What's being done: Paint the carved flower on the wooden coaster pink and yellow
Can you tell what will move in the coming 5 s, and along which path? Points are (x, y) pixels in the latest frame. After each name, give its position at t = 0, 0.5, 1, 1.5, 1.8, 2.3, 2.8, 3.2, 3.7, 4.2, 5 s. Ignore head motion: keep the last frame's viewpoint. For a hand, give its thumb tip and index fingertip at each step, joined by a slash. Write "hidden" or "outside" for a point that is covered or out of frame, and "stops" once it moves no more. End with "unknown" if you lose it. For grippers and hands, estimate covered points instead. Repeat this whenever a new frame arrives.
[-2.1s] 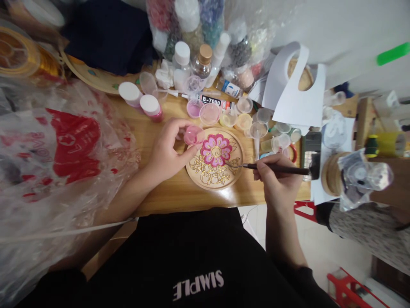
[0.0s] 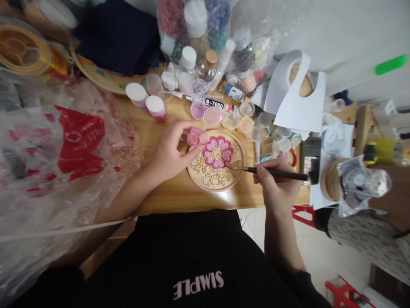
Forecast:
small clear cup of pink paint: (196, 137) (196, 137) (196, 137) (196, 137) (195, 137) (198, 141) (260, 159) (255, 156) (244, 150) (234, 149) (218, 144)
palette knife with dark handle: (267, 171) (267, 171) (266, 171) (268, 170) (274, 170) (281, 169) (328, 197) (323, 193) (329, 192) (301, 163) (298, 188)
left hand: (197, 145)/(198, 130) (197, 145)/(198, 131) (198, 146)/(198, 131) (198, 146)/(197, 132) (196, 145)/(194, 132) (201, 148)/(203, 136) (258, 165)/(268, 155) (252, 159)/(263, 149) (241, 153)/(249, 142) (233, 157)/(240, 142) (213, 151)/(222, 137)
right hand: (256, 167)/(256, 171) (257, 166)/(258, 170) (256, 166)/(256, 170) (257, 165)/(257, 169) (265, 163)/(268, 168) (289, 164)/(285, 171) (321, 193)/(319, 190) (314, 189)/(307, 186) (317, 185)/(321, 184) (325, 153)/(293, 158) (283, 182)/(288, 178)

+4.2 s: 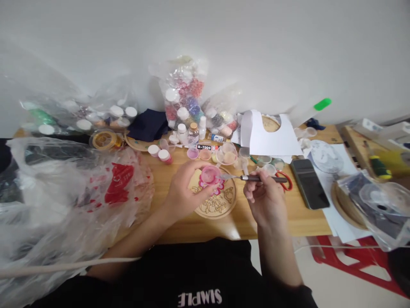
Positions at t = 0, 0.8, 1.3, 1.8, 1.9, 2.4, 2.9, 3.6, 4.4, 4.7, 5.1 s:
small clear cup of pink paint: (210, 175) (199, 172) (198, 171) (200, 175) (200, 175) (201, 175) (200, 174) (200, 172) (178, 171) stops
palette knife with dark handle: (254, 178) (247, 194) (256, 193) (242, 177) (240, 177) (240, 177) (243, 177) (252, 179) (292, 193) (315, 200) (309, 212)
left hand: (212, 181)/(212, 169) (198, 178)/(199, 167) (197, 176)/(198, 166) (199, 179)/(200, 169) (200, 180)/(201, 169) (201, 181)/(202, 170) (200, 178)/(201, 168) (197, 177)/(200, 167) (183, 174)/(180, 168) (182, 172)/(180, 168) (180, 175)/(174, 164)
right hand: (261, 168)/(252, 176) (241, 192)/(237, 187) (252, 192)/(250, 187) (248, 168)/(240, 175) (246, 169)/(238, 174) (244, 169)/(237, 175) (248, 170)/(241, 174) (258, 171)/(250, 175) (290, 189)/(288, 187) (309, 199)/(311, 194) (304, 214)/(302, 202)

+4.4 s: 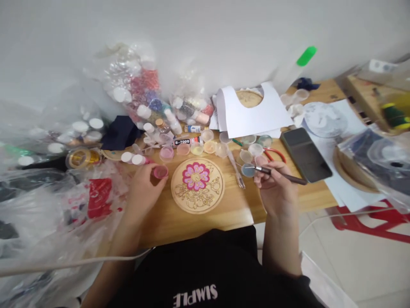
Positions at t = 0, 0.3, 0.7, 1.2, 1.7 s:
palette knife with dark handle: (273, 173) (299, 176) (301, 189) (298, 188) (235, 171)
right hand: (270, 170)/(269, 167) (292, 176)/(294, 170) (295, 192)/(292, 180) (292, 193)/(286, 181) (240, 189)/(231, 174)

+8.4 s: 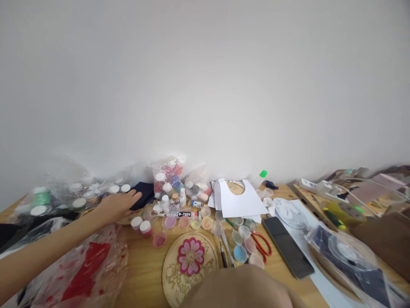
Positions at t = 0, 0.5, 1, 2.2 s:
left hand: (133, 205)/(135, 203) (130, 203)/(136, 201) (145, 190)/(145, 191) unknown

